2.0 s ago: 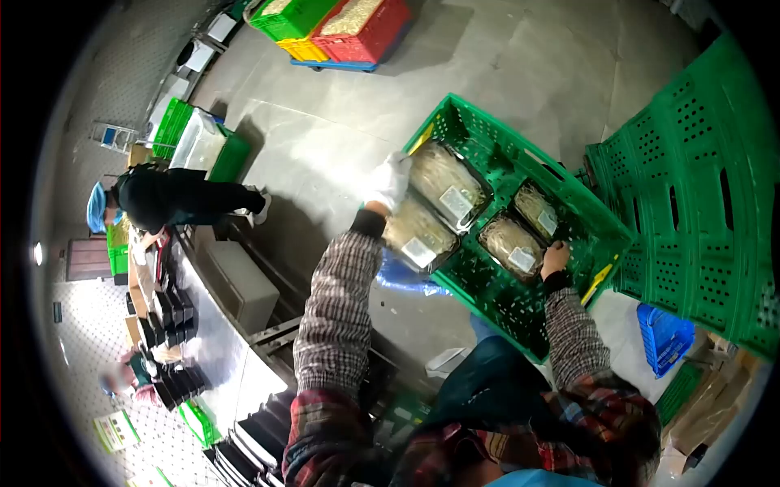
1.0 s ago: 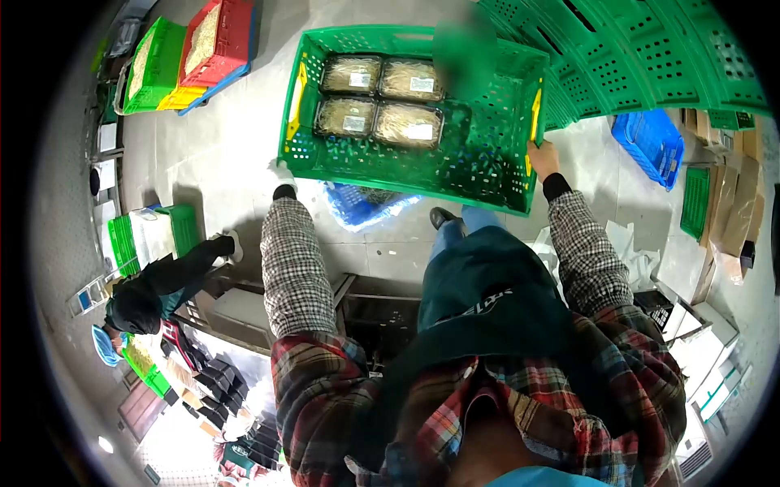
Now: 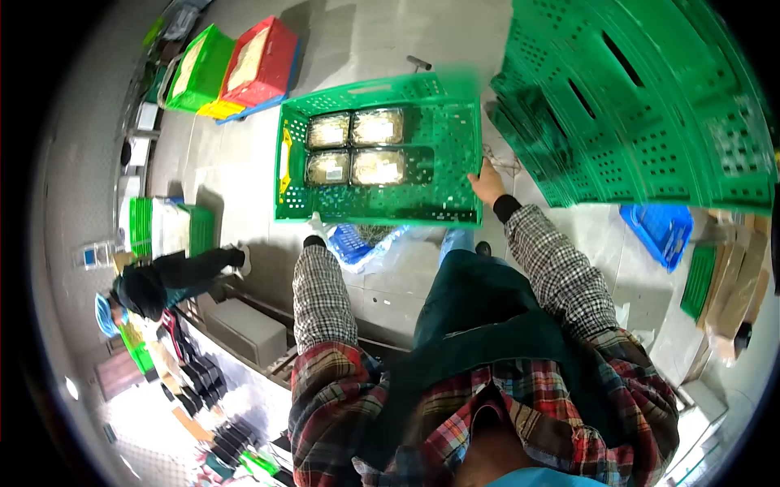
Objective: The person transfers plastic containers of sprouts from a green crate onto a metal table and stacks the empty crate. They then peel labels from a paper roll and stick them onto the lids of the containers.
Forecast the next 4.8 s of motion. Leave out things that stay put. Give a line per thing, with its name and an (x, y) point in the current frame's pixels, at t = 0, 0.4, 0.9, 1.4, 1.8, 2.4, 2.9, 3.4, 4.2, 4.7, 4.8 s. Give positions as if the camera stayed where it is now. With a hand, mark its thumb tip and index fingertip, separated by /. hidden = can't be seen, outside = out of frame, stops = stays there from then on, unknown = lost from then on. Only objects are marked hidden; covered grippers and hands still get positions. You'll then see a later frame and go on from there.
green crate with yellow handles: (380, 152) (345, 122) (345, 140) (346, 139) (351, 134) (351, 124) (362, 108) stops
black plastic container of sprouts: (329, 130) (290, 128) (296, 113) (301, 113) (302, 118) (303, 119) (318, 106) stops
black plastic container of sprouts: (328, 168) (301, 157) (294, 146) (298, 146) (303, 150) (308, 150) (323, 133) stops
black plastic container of sprouts: (378, 127) (335, 105) (346, 111) (348, 112) (349, 108) (347, 102) (359, 88) stops
black plastic container of sprouts: (378, 167) (347, 135) (341, 150) (342, 149) (350, 144) (355, 135) (367, 117) stops
black plastic container of sprouts: hidden hidden hidden hidden hidden hidden hidden outside outside (368, 73) (396, 58)
black plastic container of sprouts: hidden hidden hidden hidden hidden hidden hidden (335, 470) (317, 479) (396, 110) (412, 94)
black plastic container of sprouts: hidden hidden hidden hidden hidden hidden hidden outside outside (275, 481) (241, 410)
black plastic container of sprouts: hidden hidden hidden hidden hidden hidden hidden outside outside (310, 469) (282, 417)
left hand: (315, 211)/(318, 214) (322, 194)/(314, 196) (286, 190)/(287, 190) (287, 197)/(288, 198) (299, 192)/(291, 192) (309, 180)/(301, 193) (312, 367)/(295, 361) outside outside outside (241, 441)/(242, 443)
right hand: (470, 174)/(481, 158) (440, 113)/(449, 106) (409, 168)/(428, 163) (414, 166)/(422, 159) (437, 140)/(445, 137) (443, 107)/(457, 108) (324, 194)/(324, 185) (305, 486)/(299, 475) (271, 467)/(269, 461) (393, 63)/(400, 60) (419, 52)/(427, 53)

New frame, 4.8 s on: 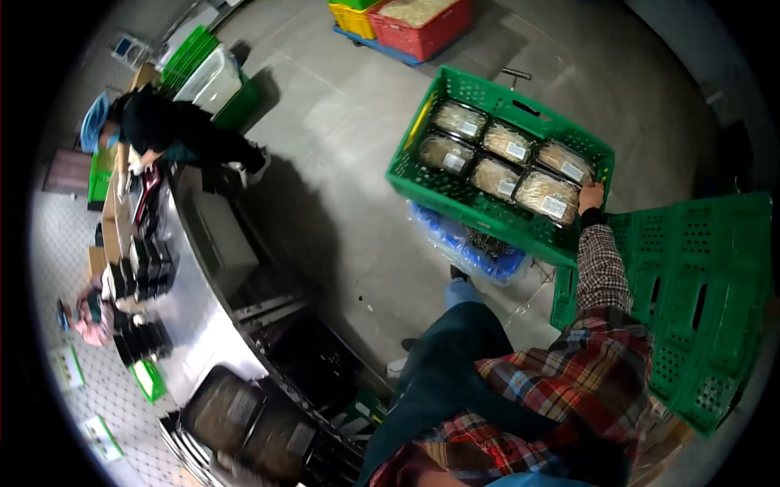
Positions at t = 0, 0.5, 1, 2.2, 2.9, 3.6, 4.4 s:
black plastic container of sprouts: (564, 162) (470, 180) stops
black plastic container of sprouts: (222, 409) (479, 146) (426, 184) (323, 204) stops
black plastic container of sprouts: (280, 442) (459, 212) (478, 200) (377, 227) stops
black plastic container of sprouts: (341, 479) (341, 479) (341, 479) (341, 479) (341, 479) outside (196, 443)
black plastic container of sprouts: (384, 480) (384, 480) (384, 480) (384, 480) (384, 480) outside (240, 463)
black plastic container of sprouts: hidden hidden hidden hidden outside (201, 446) (330, 286)
black plastic container of sprouts: hidden hidden hidden hidden outside (211, 434) (343, 314)
left hand: (217, 448)/(211, 445) (447, 137)/(442, 131) (405, 170)/(401, 170) (489, 225)/(489, 208) outside outside (186, 466)/(182, 462)
right hand: (588, 181)/(589, 183) (510, 199)/(505, 180) (508, 203)/(511, 217) (512, 209)/(517, 206) (264, 348)/(254, 336) (184, 427)/(183, 416) (358, 302)/(356, 301)

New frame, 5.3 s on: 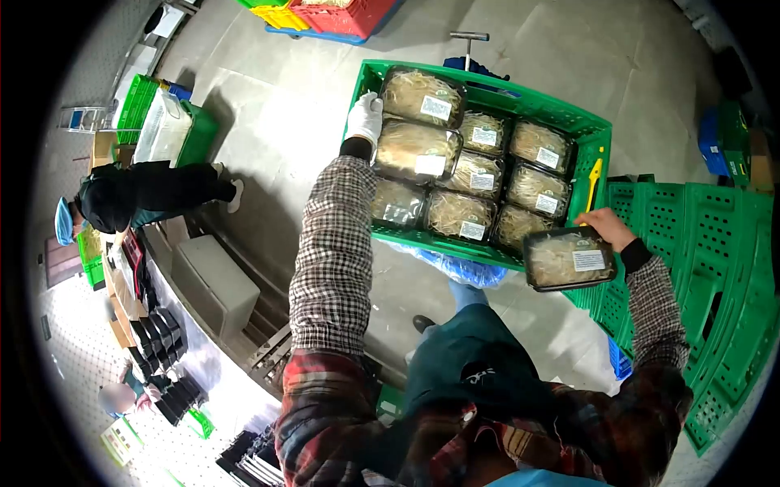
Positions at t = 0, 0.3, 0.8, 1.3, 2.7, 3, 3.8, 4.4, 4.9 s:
black plastic container of sprouts: (423, 97) (437, 82) stops
black plastic container of sprouts: (416, 151) (397, 171) (408, 165) (429, 125) stops
black plastic container of sprouts: (569, 258) (506, 168) (509, 92) stops
black plastic container of sprouts: hidden hidden hidden hidden outside outside (535, 121) (502, 141) (502, 141)
black plastic container of sprouts: hidden hidden hidden hidden (480, 477) outside (527, 162) (485, 188) (485, 188)
black plastic container of sprouts: hidden hidden hidden hidden outside outside (506, 125) (523, 126) (413, 167)
black plastic container of sprouts: hidden hidden hidden hidden outside outside (493, 215) (507, 191) (619, 113)
left hand: (378, 98)/(376, 96) (378, 182)/(375, 162) (366, 180)/(358, 172) (392, 217)/(385, 201) outside outside (465, 134)/(452, 155) (512, 123)/(494, 122) (599, 134)/(586, 117)
right hand: (582, 216)/(579, 227) (536, 136)/(533, 142) (433, 163)/(436, 168) (432, 159)/(436, 155) outside outside (593, 134)/(593, 133) (628, 154)/(626, 144) (609, 131)/(600, 118)

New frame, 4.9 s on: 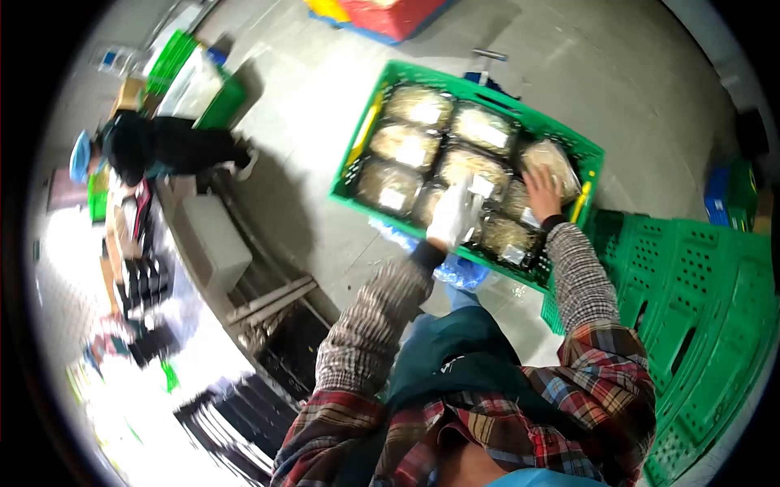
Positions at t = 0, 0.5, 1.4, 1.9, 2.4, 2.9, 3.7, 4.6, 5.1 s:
black plastic container of sprouts: (550, 169) hidden hidden hidden hidden (451, 227) hidden hidden hidden
black plastic container of sprouts: hidden hidden (237, 466) (228, 464) (237, 378) (455, 241) (528, 175) stops
black plastic container of sprouts: hidden hidden (240, 455) (233, 429) (308, 315) (482, 235) (514, 217) stops
black plastic container of sprouts: hidden hidden outside outside (272, 478) (243, 283) (398, 113) stops
black plastic container of sprouts: hidden hidden outside outside outside (255, 334) (380, 156) stops
black plastic container of sprouts: hidden hidden hidden hidden hidden hidden hidden (248, 484) (251, 444)
black plastic container of sprouts: hidden hidden hidden hidden hidden hidden hidden (258, 479) (241, 486)
left hand: (477, 195)/(469, 176) (369, 442)/(357, 439) outside outside outside (182, 370)/(180, 364) (272, 300)/(254, 286) outside outside
right hand: (532, 187)/(526, 172) (502, 135)/(492, 120) (230, 453)/(221, 446) (207, 450)/(202, 440) (262, 366)/(269, 358) (471, 268)/(481, 268) (364, 307)/(364, 295) (233, 471)/(233, 467) (223, 483)/(217, 482)

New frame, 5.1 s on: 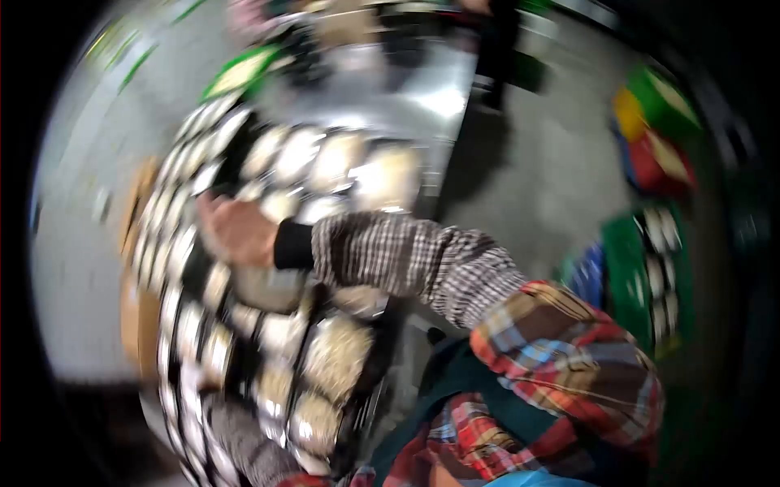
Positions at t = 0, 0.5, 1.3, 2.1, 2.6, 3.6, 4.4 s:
black plastic container of sprouts: (509, 265) (682, 243) (681, 273) stops
black plastic container of sprouts: (268, 282) (667, 268) (669, 280) stops
black plastic container of sprouts: (219, 347) (266, 257) (646, 243) hidden hidden hidden (653, 245)
black plastic container of sprouts: hidden hidden (610, 246) hidden hidden hidden (662, 288)
black plastic container of sprouts: hidden hidden hidden hidden (228, 134) (250, 96) (692, 316)
black plastic container of sprouts: hidden hidden hidden hidden (183, 254) (228, 234) hidden
left hand: (189, 347)/(190, 347) (262, 238)/(253, 233) (654, 221)/(647, 215) (634, 228)/(632, 209) (179, 277)/(171, 291) (205, 253)/(203, 245) (511, 162)/(494, 150)
right hand: (227, 230)/(220, 210) (697, 267)/(697, 264) (674, 295)/(667, 295) (648, 288)/(649, 297) (554, 107)/(553, 96) (272, 79)/(279, 74) (693, 329)/(691, 333)

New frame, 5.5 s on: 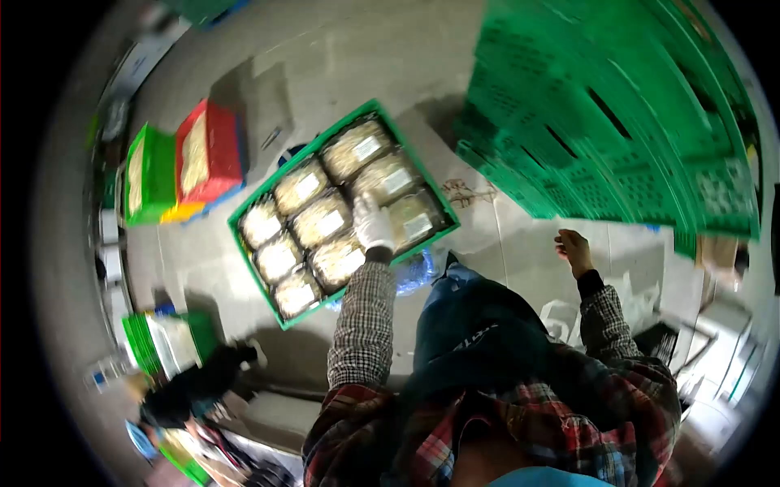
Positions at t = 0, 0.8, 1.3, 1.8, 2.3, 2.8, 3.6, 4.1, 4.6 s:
green crate with yellow handles: (341, 213) (341, 213) (341, 213) (341, 213) (341, 213) (341, 213) (341, 213) (347, 231) (346, 235)
black plastic container of sprouts: (385, 180) hidden hidden hidden (368, 186) (368, 186) (368, 186) (385, 189) (389, 194)
black plastic container of sprouts: (411, 220) hidden hidden (435, 207) (435, 207) (435, 207) (410, 218) (397, 224) (410, 219)
tall stack of empty green crates: (603, 122) (603, 122) (637, 112) (628, 90) (621, 92) (627, 91) (614, 72) (593, 69) (593, 69)
left hand: (386, 208)/(363, 191) outside outside (445, 67)/(430, 64) (429, 144)/(414, 132) (421, 137)/(416, 138) (432, 123)/(429, 118) (246, 277)/(235, 280) (262, 278)/(260, 290)
right hand: (566, 233)/(561, 232) (750, 240)/(760, 231) (749, 235)/(751, 227) (764, 227)/(774, 241) (739, 177)/(751, 168) (739, 135)/(750, 133) (711, 69)/(725, 72) (406, 154)/(416, 154) (402, 140)/(415, 147)

